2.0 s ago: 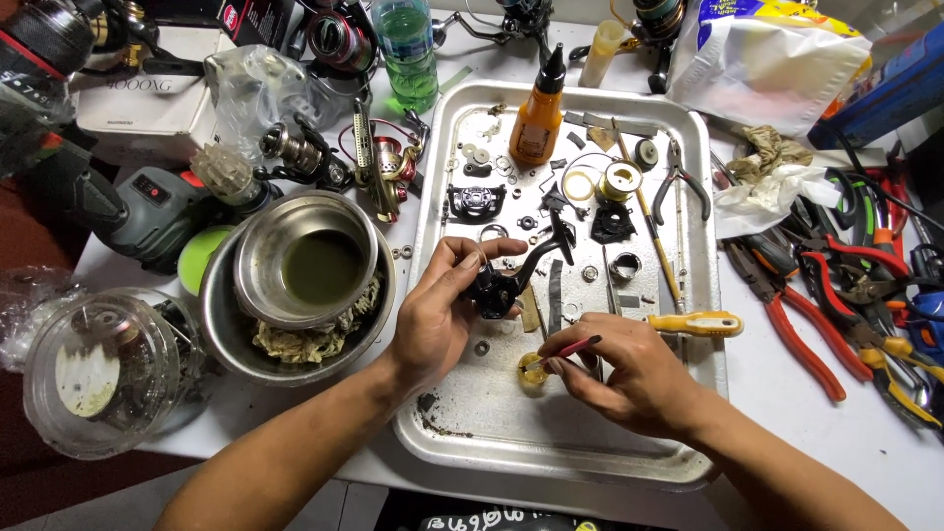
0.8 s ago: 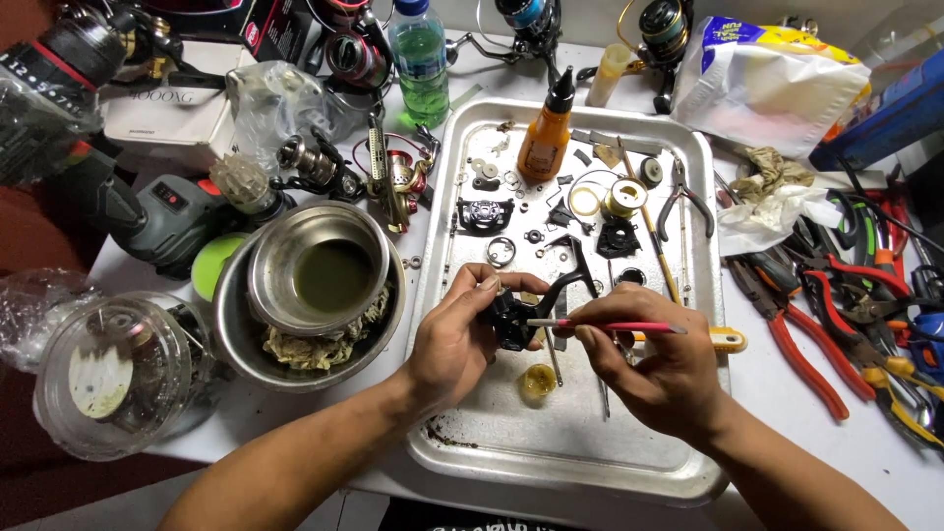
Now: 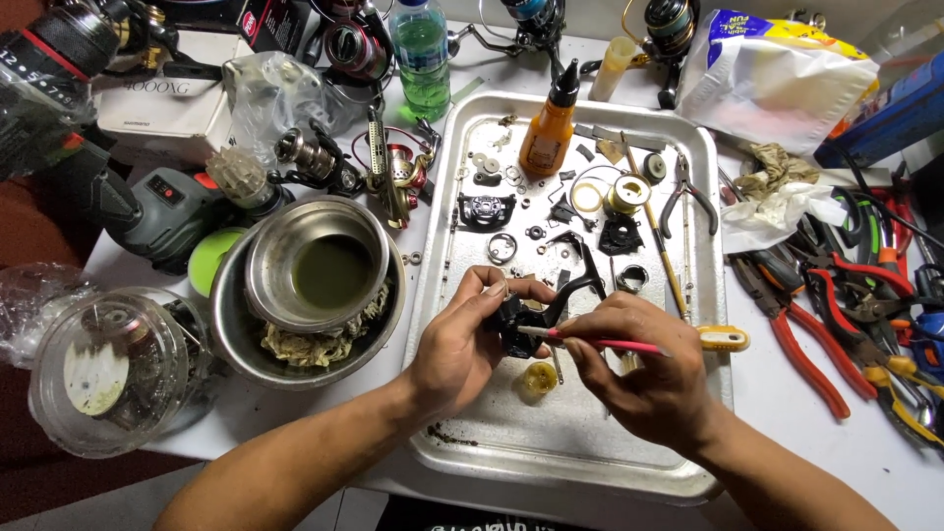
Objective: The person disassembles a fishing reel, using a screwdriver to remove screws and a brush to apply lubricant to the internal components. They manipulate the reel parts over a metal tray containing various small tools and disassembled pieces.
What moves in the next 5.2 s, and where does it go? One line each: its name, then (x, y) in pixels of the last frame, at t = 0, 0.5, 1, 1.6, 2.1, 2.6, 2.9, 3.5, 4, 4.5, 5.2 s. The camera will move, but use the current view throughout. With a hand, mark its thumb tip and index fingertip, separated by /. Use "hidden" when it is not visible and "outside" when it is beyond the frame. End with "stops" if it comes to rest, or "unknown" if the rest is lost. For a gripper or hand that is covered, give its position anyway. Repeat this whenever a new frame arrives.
black fishing reel body: (521, 324) (522, 325) (521, 325) (519, 324) (529, 322) (533, 325) (548, 342) (568, 346) (567, 337) (547, 310) (548, 311)
small red-handled brush: (593, 341) (592, 335) (596, 343) (592, 346) (591, 363) (673, 301) (649, 278) (663, 268) (675, 258) (643, 351) (629, 360)
left hand: (498, 291)/(505, 290) (497, 287)/(507, 290) (497, 290)/(505, 287) (497, 290)/(504, 290) (499, 292)/(507, 285) (498, 295)/(506, 288) (514, 313)/(518, 302) (534, 313)/(524, 310) (530, 311)/(524, 307) (505, 290)/(507, 285) (508, 292)/(511, 288)
right hand: (564, 344)/(560, 331) (570, 336)/(565, 327) (571, 342)/(564, 332) (571, 339)/(563, 329) (565, 350)/(561, 341) (634, 296)/(629, 266) (605, 280)/(611, 266) (618, 273)/(619, 262) (641, 266)/(640, 243) (622, 351)/(597, 328) (608, 356)/(580, 338)

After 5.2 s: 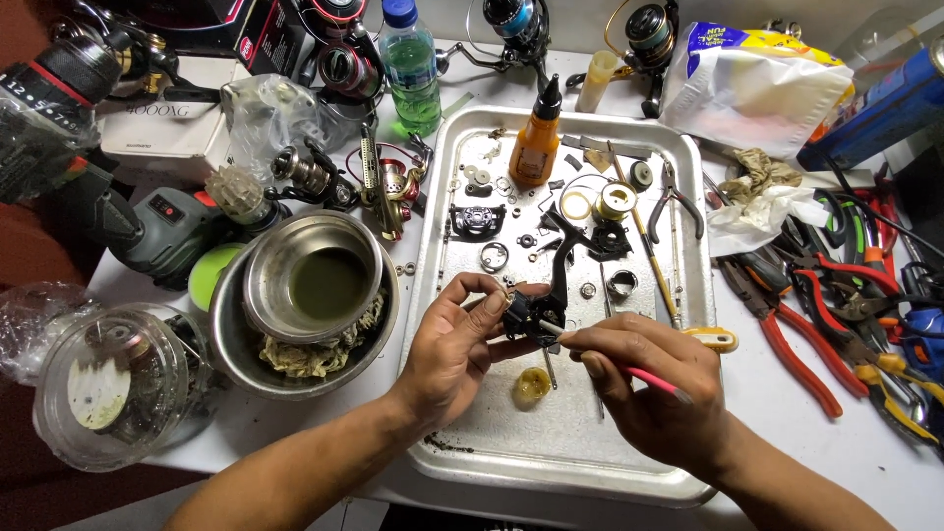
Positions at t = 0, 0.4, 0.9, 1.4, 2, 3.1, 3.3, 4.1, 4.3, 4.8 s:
small red-handled brush: (612, 361) (616, 356) (623, 329) (613, 353) (566, 369) (627, 362) (630, 351) (617, 344) (618, 347) (621, 351)
right hand: (591, 358)/(565, 341) (594, 352)/(568, 336) (604, 330)/(577, 322) (597, 350)/(573, 340) (546, 379)/(546, 369) (593, 365)/(581, 364) (610, 345)/(592, 337) (597, 342)/(584, 332) (596, 346)/(583, 337) (598, 345)/(582, 341)

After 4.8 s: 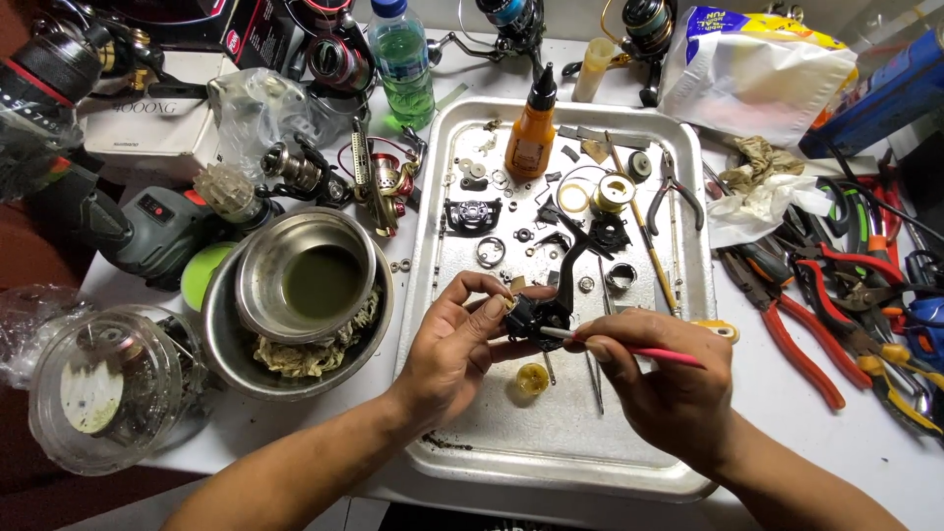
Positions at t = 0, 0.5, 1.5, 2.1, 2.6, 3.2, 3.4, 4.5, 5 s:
black fishing reel body: (540, 320) (533, 315) (522, 307) (524, 305) (525, 308) (531, 314) (534, 314) (539, 321) (539, 321)
small red-handled brush: (619, 347) (629, 347) (540, 356) (538, 357) (639, 329) (618, 334) (626, 337) (623, 342) (610, 357)
left hand: (500, 302)/(502, 296) (493, 296)/(498, 289) (482, 288)/(486, 278) (482, 287)/(486, 279) (484, 292)/(489, 283) (492, 301)/(492, 291) (493, 303)/(495, 291) (500, 308)/(504, 300) (498, 308)/(506, 299)
right hand: (596, 340)/(579, 336) (606, 344)/(599, 346) (520, 369)/(555, 375) (518, 371)/(555, 376) (620, 326)/(596, 328) (598, 330)/(582, 324) (604, 333)/(586, 332) (601, 336)/(587, 327) (592, 356)/(576, 339)

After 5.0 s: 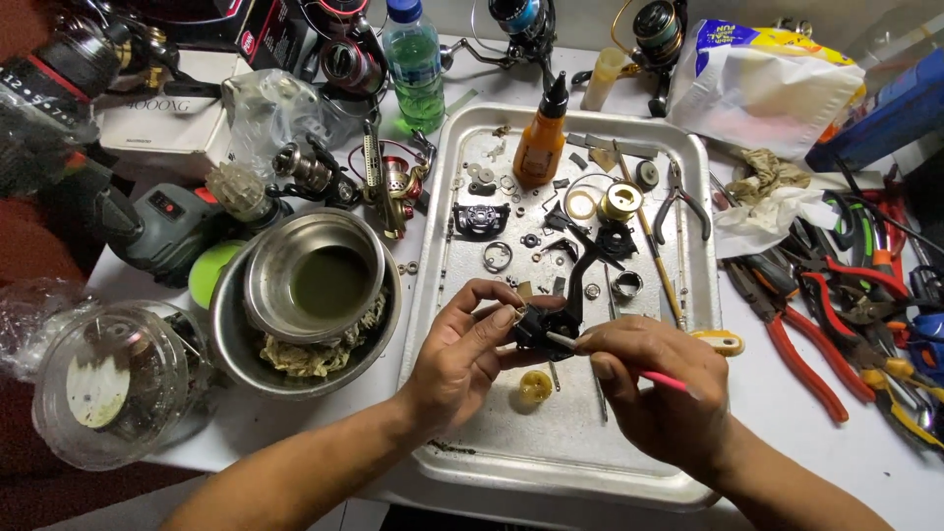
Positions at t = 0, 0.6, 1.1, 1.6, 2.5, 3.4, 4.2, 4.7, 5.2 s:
black fishing reel body: (547, 327) (543, 325) (532, 310) (532, 312) (540, 321) (548, 327) stops
small red-handled brush: (619, 364) (626, 362) (552, 370) (554, 368) (635, 347) (633, 342) (627, 354) (634, 354) (622, 365)
small jar of yellow grease: (534, 389) (534, 389) (534, 389) (520, 390) (543, 413) stops
left hand: (507, 314)/(515, 305) (503, 310)/(502, 304) (493, 300)/(492, 291) (494, 299)/(493, 292) (501, 307)/(501, 300) (507, 315)/(509, 307) (511, 318)/(514, 311) stops
right hand: (602, 363)/(585, 346) (602, 358)/(593, 364) (532, 378)/(551, 379) (533, 377)/(548, 379) (620, 339)/(596, 334) (613, 336)/(596, 332) (600, 345)/(594, 342) (608, 347)/(597, 342) (592, 360)/(588, 354)

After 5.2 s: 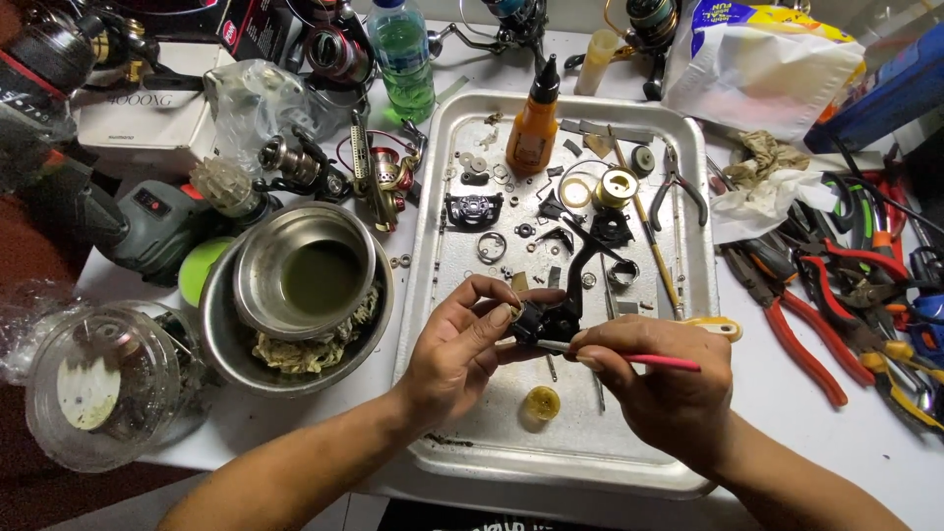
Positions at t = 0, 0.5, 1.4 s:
small red-handled brush: (617, 355) (620, 351) (562, 392)
right hand: (587, 351)/(583, 345) (596, 346)/(586, 342) (541, 404)/(554, 401)

